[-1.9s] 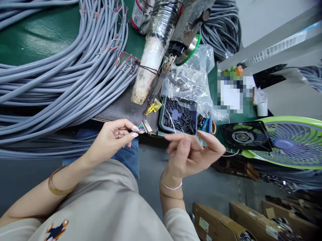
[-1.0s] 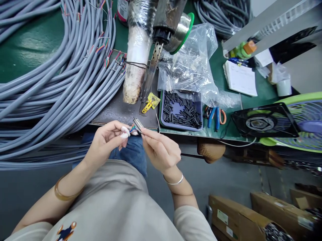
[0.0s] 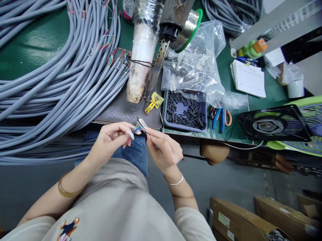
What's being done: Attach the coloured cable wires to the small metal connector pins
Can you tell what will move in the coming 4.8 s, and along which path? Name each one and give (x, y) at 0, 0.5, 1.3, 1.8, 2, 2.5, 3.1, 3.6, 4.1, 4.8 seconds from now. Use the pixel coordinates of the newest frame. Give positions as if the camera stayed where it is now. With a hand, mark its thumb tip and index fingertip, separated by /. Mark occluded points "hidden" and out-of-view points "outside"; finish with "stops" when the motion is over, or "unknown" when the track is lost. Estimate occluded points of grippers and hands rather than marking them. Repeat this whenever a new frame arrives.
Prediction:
grey cable with coloured wires and metal connector: (137, 128) (137, 128) (137, 133) (137, 137) (138, 137) (138, 135) (138, 133) (135, 126) (137, 117) (138, 113)
thin silver solder wire: (162, 119) (161, 120) (162, 119) (163, 120) (163, 120) (161, 119) (162, 122) (156, 118) (159, 113) (159, 108)
left hand: (134, 136)/(132, 138) (134, 133)/(133, 130) (138, 137)/(138, 136) (139, 143)/(139, 137) (139, 144)/(139, 136) (141, 142)/(137, 136) (139, 140)/(133, 140) (136, 133)/(133, 133) (136, 123)/(135, 124) (134, 120)/(135, 121)
right hand: (146, 137)/(145, 138) (147, 137)/(146, 140) (142, 133)/(142, 136) (144, 137)/(141, 136) (144, 136)/(142, 135) (145, 134)/(140, 130) (159, 141)/(159, 134) (145, 134)/(143, 137) (148, 129)/(148, 136) (148, 124)/(149, 130)

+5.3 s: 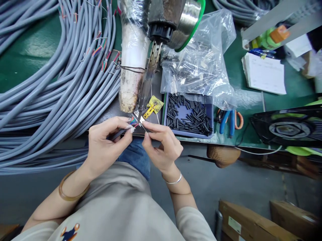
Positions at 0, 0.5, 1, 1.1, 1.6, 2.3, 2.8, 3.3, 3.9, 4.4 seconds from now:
grey cable with coloured wires and metal connector: (134, 122) (134, 122) (134, 121) (134, 121) (139, 132) (135, 154) (136, 160) (137, 140) (138, 144) (134, 147)
thin silver solder wire: (157, 116) (157, 116) (156, 116) (155, 116) (158, 123) (166, 135) (182, 117) (168, 120) (152, 122) (151, 124)
left hand: (131, 130)/(131, 131) (131, 129)/(130, 130) (130, 129)/(130, 130) (130, 129)/(130, 130) (135, 138)/(137, 139) (133, 158)/(140, 159) (128, 166)/(133, 153) (141, 146)/(141, 144) (140, 147)/(138, 148) (137, 153)/(136, 140)
right hand: (145, 132)/(145, 139) (144, 132)/(144, 139) (143, 131)/(143, 137) (143, 131)/(142, 136) (161, 148)/(159, 153) (135, 156)/(138, 146) (185, 133)/(181, 137) (191, 112)/(189, 115) (145, 138)/(144, 144) (132, 148)/(138, 152)

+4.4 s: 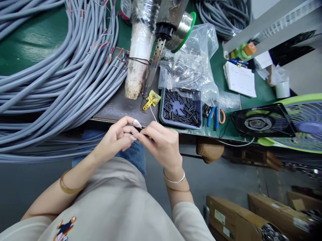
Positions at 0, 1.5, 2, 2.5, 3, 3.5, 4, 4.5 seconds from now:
grey cable with coloured wires and metal connector: (137, 133) (135, 119) (135, 111) (136, 108) (136, 108) (136, 110) stops
thin silver solder wire: (152, 112) (157, 109) (154, 103) (153, 100) (153, 101) (154, 102) stops
left hand: (140, 137)/(139, 127) (135, 123)/(131, 124) (135, 115)/(134, 117) (134, 113)/(135, 114) (133, 114)/(134, 114) (133, 115)/(134, 116) (133, 115)/(135, 117) (134, 118)/(132, 119)
right hand: (135, 133)/(139, 138) (147, 126)/(146, 129) (146, 122)/(147, 127) (147, 118)/(148, 122) (144, 116)/(144, 118) (143, 117)/(145, 121) (143, 117)/(145, 122) (146, 115)/(146, 122)

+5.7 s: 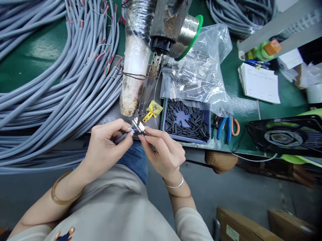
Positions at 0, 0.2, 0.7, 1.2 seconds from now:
thin silver solder wire: (155, 121) (156, 124) (163, 130) (154, 115)
left hand: (129, 134)/(130, 137) (130, 136)/(133, 139) (131, 136)/(131, 138) (130, 127)/(130, 128)
right hand: (141, 136)/(141, 141) (141, 140)/(141, 144) (174, 150)/(179, 139) (141, 132)/(140, 135)

